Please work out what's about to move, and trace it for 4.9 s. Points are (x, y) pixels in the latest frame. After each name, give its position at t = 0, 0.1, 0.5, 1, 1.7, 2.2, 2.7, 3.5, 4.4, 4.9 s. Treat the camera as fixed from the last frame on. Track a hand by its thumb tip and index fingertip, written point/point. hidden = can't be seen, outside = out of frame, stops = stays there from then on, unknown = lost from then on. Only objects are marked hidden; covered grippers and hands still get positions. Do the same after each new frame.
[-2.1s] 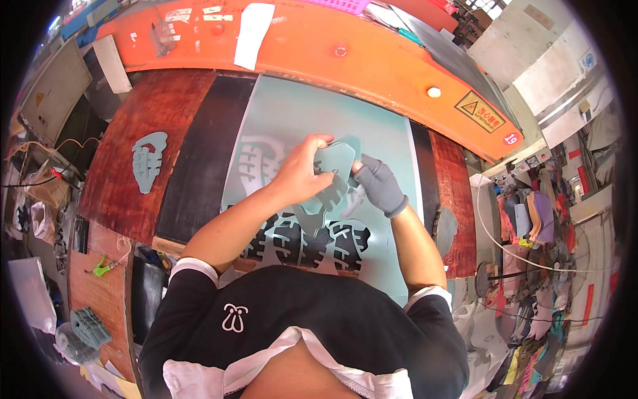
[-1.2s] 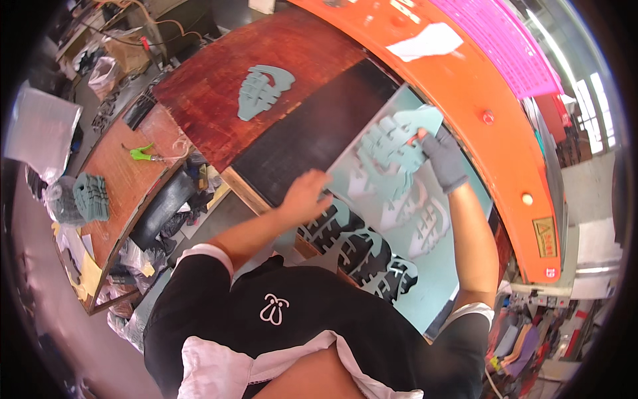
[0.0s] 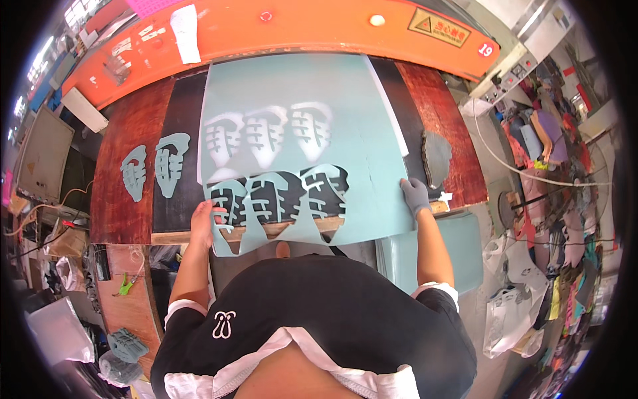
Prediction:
large teal sheet: (299, 150) (302, 153) (313, 174) (305, 164) (292, 147) (298, 140) (292, 131) stops
grey shield-shaped cutting die: (437, 158) (437, 158) (437, 158) (437, 158) (437, 158) (437, 158) (436, 153) (437, 148) (243, 120) (243, 119)
left hand: (209, 200)/(214, 202) (203, 203)/(210, 206) (203, 257)/(209, 261) (209, 238)/(210, 243) (227, 169)/(218, 150) (231, 181)/(223, 160) (227, 181)/(219, 162) (212, 184)/(209, 169) (217, 173)/(218, 165) (214, 117)/(211, 106)
right hand: (404, 180)/(405, 182) (404, 181)/(404, 185) (401, 229)/(402, 235) (395, 228)/(398, 229) (366, 155)/(378, 142) (373, 165)/(386, 152) (421, 158)/(443, 153) (430, 136)/(438, 136) (226, 123)/(247, 103) (250, 161)/(253, 119)

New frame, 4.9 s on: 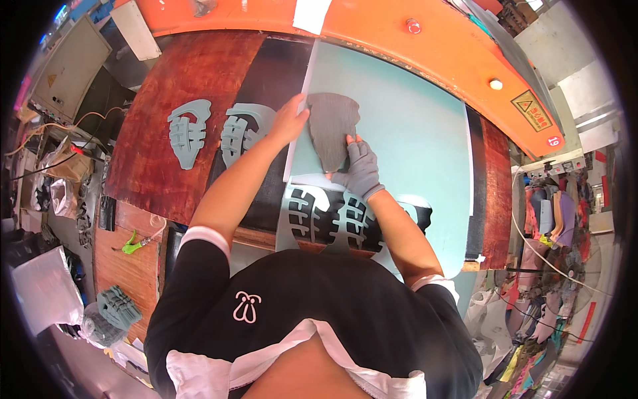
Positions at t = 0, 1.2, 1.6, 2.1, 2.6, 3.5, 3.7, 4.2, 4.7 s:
grey shield-shaped cutting die: (332, 126) (360, 39) (360, 39) (360, 39) (360, 39) (360, 39) (360, 39) (362, 40) (384, 34)
red wooden sliding press table with black board: (269, 100) (269, 100) (290, 66) (264, 62) (267, 44) (300, 56) (302, 48) (315, 25) (315, 25)
left hand: (304, 112)/(302, 97) (277, 185)/(274, 169) (290, 156)/(283, 162) (301, 66)/(290, 75) (297, 52)/(288, 59) (312, 90)/(302, 95) (318, 95)/(307, 100) (324, 55)/(321, 49) (341, 59)/(339, 43)
right hand: (331, 178)/(350, 136) (428, 204)/(446, 194) (450, 195)/(457, 195) (484, 86)/(480, 89) (463, 110)/(463, 114) (473, 155)/(472, 160) (480, 163)/(483, 166) (347, 43)/(364, 38) (376, 31)/(387, 34)

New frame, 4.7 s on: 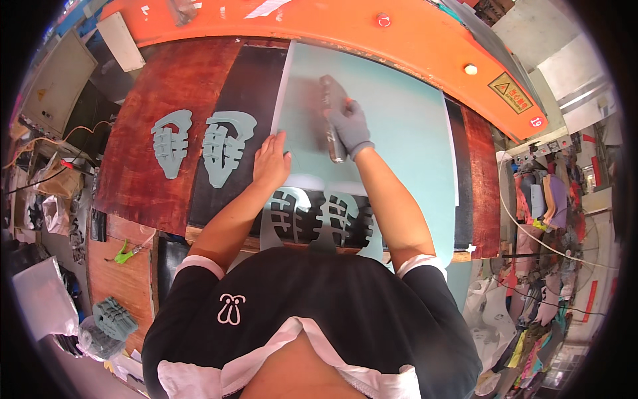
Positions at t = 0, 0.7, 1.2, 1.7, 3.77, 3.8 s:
grey shield-shaped cutting die: (334, 117) (359, 129) (350, 134) stops
red wooden sliding press table with black board: (249, 110) (249, 110) (249, 110) (250, 105) (230, 176) (230, 173)
left hand: (287, 156)/(280, 132) (289, 150)/(283, 128) (281, 158)/(273, 136) (261, 204)/(256, 195) (244, 232)/(238, 242) (245, 232)/(238, 242)
right hand: (322, 115)/(341, 101) (338, 136)/(360, 124) (393, 155)/(410, 146) (439, 223)/(448, 222) (450, 241)/(445, 244) (450, 241)/(445, 245)

